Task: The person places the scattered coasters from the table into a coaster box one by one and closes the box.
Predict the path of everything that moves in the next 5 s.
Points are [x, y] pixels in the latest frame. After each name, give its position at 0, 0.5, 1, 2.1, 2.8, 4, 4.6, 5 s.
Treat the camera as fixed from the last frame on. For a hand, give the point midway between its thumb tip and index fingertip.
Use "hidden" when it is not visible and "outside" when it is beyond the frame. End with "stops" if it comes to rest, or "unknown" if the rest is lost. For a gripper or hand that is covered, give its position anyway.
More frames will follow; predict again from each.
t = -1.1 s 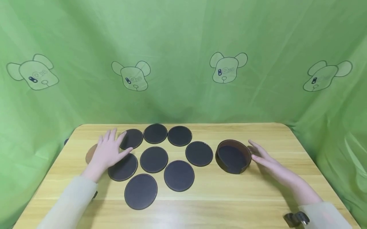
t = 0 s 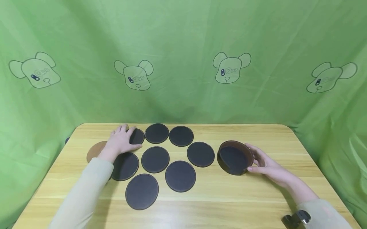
dark round coaster: [133, 138] [132, 138] [132, 138] [156, 137] [182, 142] [228, 150] [233, 155] [234, 157]
left hand: [148, 135] [149, 134] [149, 136] [172, 137] [197, 142] [243, 152] [247, 157] [248, 159]

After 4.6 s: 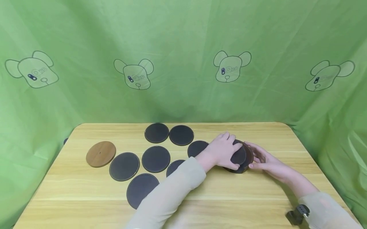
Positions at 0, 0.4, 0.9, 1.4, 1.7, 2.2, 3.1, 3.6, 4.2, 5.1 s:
left hand: [248, 155] [249, 157] [250, 158] [248, 156] [241, 151] [226, 140] [191, 130] [181, 131] [178, 132] [176, 133]

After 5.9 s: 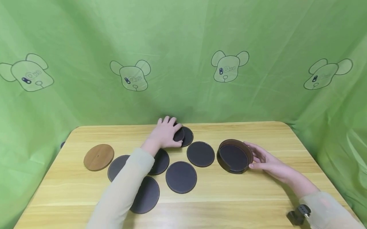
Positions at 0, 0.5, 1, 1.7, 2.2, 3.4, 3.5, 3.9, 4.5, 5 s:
dark round coaster: [172, 134] [192, 139] [212, 148] [226, 155] [233, 154] stops
left hand: [191, 133] [211, 141] [230, 151] [242, 157] [249, 156] [251, 160] [251, 160] [247, 152] [224, 138] [208, 133]

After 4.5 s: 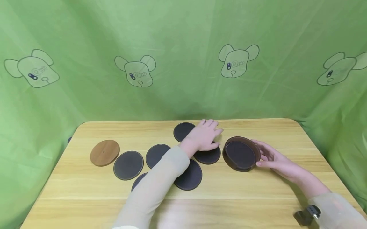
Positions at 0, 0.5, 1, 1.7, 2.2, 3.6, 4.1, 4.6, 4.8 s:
dark round coaster: [186, 133] [186, 133] [186, 133] [186, 132] [186, 132] [214, 137] [229, 143] [237, 149] [240, 151]
left hand: [230, 136] [214, 131] [205, 130] [204, 132] [203, 133] [230, 140] [244, 147] [252, 152] [255, 154]

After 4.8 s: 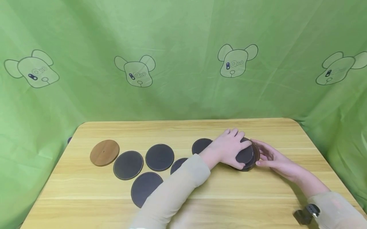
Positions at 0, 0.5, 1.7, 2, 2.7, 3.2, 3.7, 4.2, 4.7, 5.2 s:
left hand: [255, 154] [259, 155] [257, 156] [256, 155] [246, 145] [237, 143] [231, 144] [226, 150] [224, 152] [224, 153]

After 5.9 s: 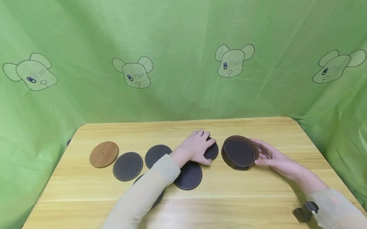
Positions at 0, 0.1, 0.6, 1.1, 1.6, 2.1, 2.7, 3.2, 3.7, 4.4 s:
dark round coaster: [205, 148] [205, 148] [209, 143] [220, 143] [235, 147] [238, 150] stops
left hand: [222, 151] [222, 150] [226, 147] [236, 146] [250, 149] [253, 152] [256, 153] [256, 155] [256, 155] [251, 156]

